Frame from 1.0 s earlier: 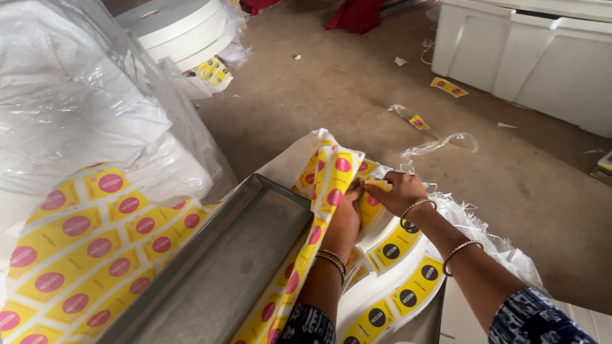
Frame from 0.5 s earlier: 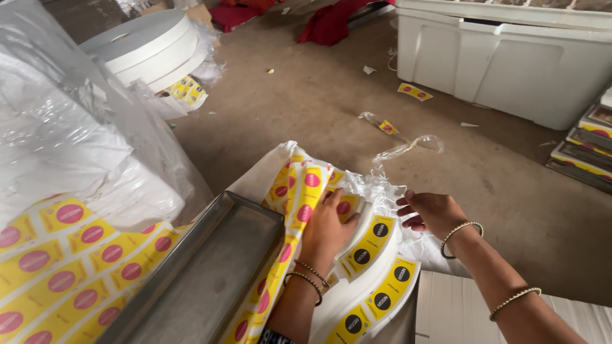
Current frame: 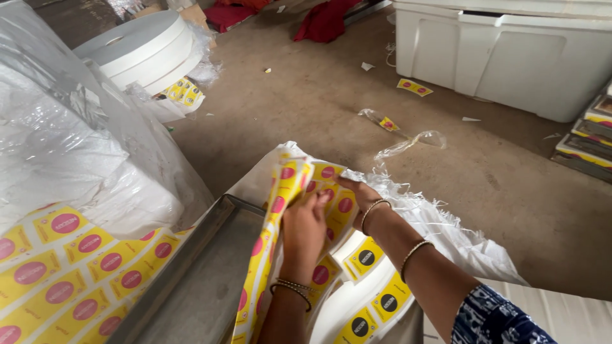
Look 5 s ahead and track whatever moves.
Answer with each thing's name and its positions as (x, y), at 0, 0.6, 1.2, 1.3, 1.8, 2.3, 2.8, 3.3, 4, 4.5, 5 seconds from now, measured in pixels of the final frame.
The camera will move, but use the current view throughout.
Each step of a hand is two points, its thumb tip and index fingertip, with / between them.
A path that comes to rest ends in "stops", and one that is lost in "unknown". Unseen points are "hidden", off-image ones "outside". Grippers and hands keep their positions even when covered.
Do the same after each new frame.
stack of yellow paper cup blanks with pink logos: (342, 207) (334, 220) (336, 214) (335, 216) (338, 213) (333, 222) (338, 212) (333, 221) (328, 219) (334, 213) (326, 225)
large yellow printed sheets with pink logos: (271, 222) (275, 220) (281, 220) (282, 223) (290, 222) (289, 226) (278, 223) (284, 226) (282, 227) (291, 235) (263, 227)
left hand: (328, 201)/(326, 193) (308, 197)/(311, 182) (310, 190)/(311, 183) (311, 191)/(312, 183) (313, 192)/(313, 182) (312, 194)/(313, 182) (315, 198)/(318, 185) (323, 202)/(330, 190) (317, 205)/(325, 190) (343, 220)/(326, 212) (323, 213)/(311, 218)
right hand: (334, 180)/(327, 185) (326, 197)/(336, 188) (322, 193)/(332, 192) (322, 191)/(331, 194) (320, 181)/(338, 180) (315, 184)/(323, 182) (338, 185)/(341, 181) (333, 199)/(341, 198) (328, 200)/(346, 205) (337, 198)/(348, 188) (346, 188)/(347, 189)

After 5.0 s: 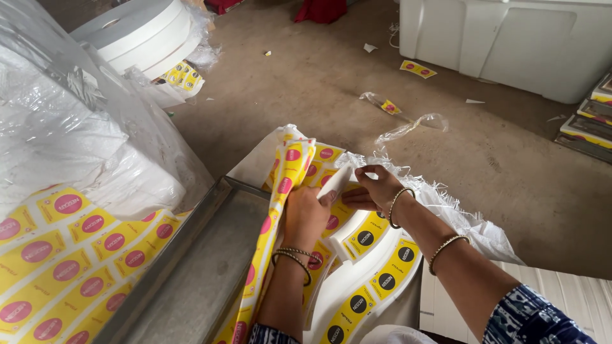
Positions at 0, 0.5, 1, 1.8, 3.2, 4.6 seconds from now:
stack of yellow paper cup blanks with pink logos: (337, 205) (345, 203) (340, 198) (330, 186) (336, 203) (344, 199)
large yellow printed sheets with pink logos: (274, 206) (279, 205) (283, 202) (275, 200) (287, 205) (292, 202)
left hand: (334, 193)/(323, 198) (323, 207)/(324, 199) (310, 211)/(318, 193) (317, 195)/(317, 192) (317, 201)/(323, 179) (318, 199)/(326, 179)
right hand: (357, 169)/(358, 171) (346, 188)/(351, 193) (337, 186)/(344, 190) (324, 187)/(328, 183) (337, 176)/(346, 177) (347, 182)/(351, 184)

